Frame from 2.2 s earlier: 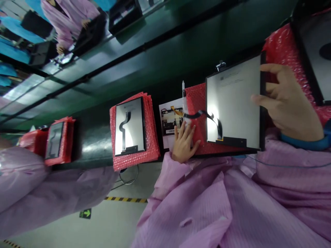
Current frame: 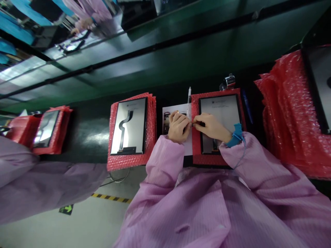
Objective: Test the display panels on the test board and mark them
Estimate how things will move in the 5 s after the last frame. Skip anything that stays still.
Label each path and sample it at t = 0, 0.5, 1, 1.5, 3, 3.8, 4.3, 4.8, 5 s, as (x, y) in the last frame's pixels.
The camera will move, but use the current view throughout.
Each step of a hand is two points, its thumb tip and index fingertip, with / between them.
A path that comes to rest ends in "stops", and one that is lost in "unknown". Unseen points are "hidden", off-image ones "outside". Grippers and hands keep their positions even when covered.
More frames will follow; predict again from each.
display panel with silver back and black flex cable: (220, 122) (220, 122) (221, 124) (221, 123) (130, 125) stops
red bubble-wrap bag: (219, 127) (219, 127) (217, 129) (217, 127) (129, 133) stops
orange test-board ribbon cable: (190, 123) (189, 122) (178, 100) stops
left hand: (190, 122)/(190, 127) (188, 120)/(187, 125) (215, 151)/(209, 131) (214, 151)/(203, 129) (181, 125)/(180, 121) (287, 130)/(283, 131) (250, 165)/(256, 170) (255, 172)/(252, 168) (245, 168)/(251, 167)
right hand: (194, 125)/(195, 128) (193, 123)/(196, 127) (231, 94)/(229, 91) (243, 84)/(238, 85) (209, 110)/(206, 109) unknown

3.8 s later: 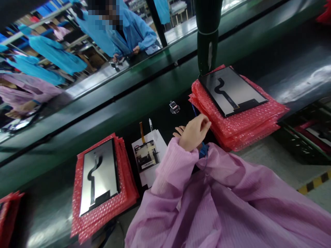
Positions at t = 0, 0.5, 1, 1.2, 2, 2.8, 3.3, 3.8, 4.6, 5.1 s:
display panel with silver back and black flex cable: (231, 90) (231, 90) (231, 90) (231, 90) (231, 90) (232, 92) (191, 124) (185, 136) (180, 135) (178, 135)
red bubble-wrap bag: (233, 97) (233, 97) (233, 97) (233, 97) (233, 97) (234, 99) (191, 133) (185, 144) (180, 141) (178, 138)
left hand: (210, 122)/(210, 124) (203, 157)/(209, 158) (210, 160)/(208, 158) (203, 160)/(207, 158) (204, 159)/(205, 154) (218, 115)/(219, 114) (182, 141)/(179, 139) unknown

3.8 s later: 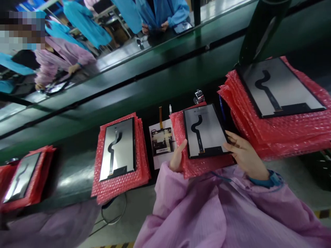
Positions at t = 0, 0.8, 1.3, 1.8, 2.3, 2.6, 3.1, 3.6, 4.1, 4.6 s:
display panel with silver back and black flex cable: (205, 130) (200, 129) (198, 128) stops
red bubble-wrap bag: (203, 139) (199, 135) (197, 132) stops
orange test-board ribbon cable: (161, 117) (161, 117) (161, 117) (155, 116) (156, 114) (163, 115) (172, 125) (174, 128) stops
right hand: (221, 142)/(221, 130) (215, 139)/(216, 129) (191, 119)/(189, 111) (189, 132)/(187, 114) (189, 129)/(184, 115) (181, 124)/(177, 120) (182, 131)/(185, 134) (182, 128)/(182, 132) stops

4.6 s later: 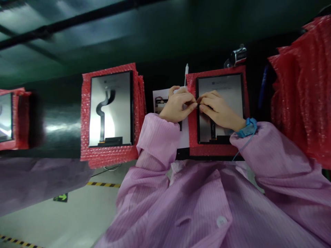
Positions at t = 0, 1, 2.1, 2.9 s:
orange test-board ribbon cable: (192, 103) (186, 98) (194, 100) (194, 100)
left hand: (195, 104)/(192, 108) (188, 98)/(184, 98) (179, 128)/(180, 120) (205, 140)/(203, 133)
right hand: (199, 106)/(198, 111) (199, 104)/(195, 106) (235, 97)/(226, 99) (253, 138)/(256, 120)

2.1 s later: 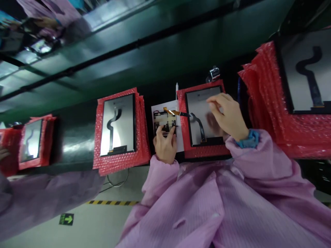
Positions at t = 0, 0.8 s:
left hand: (174, 135)/(175, 128) (194, 142)/(193, 137)
right hand: (211, 105)/(207, 107) (225, 134)/(228, 120)

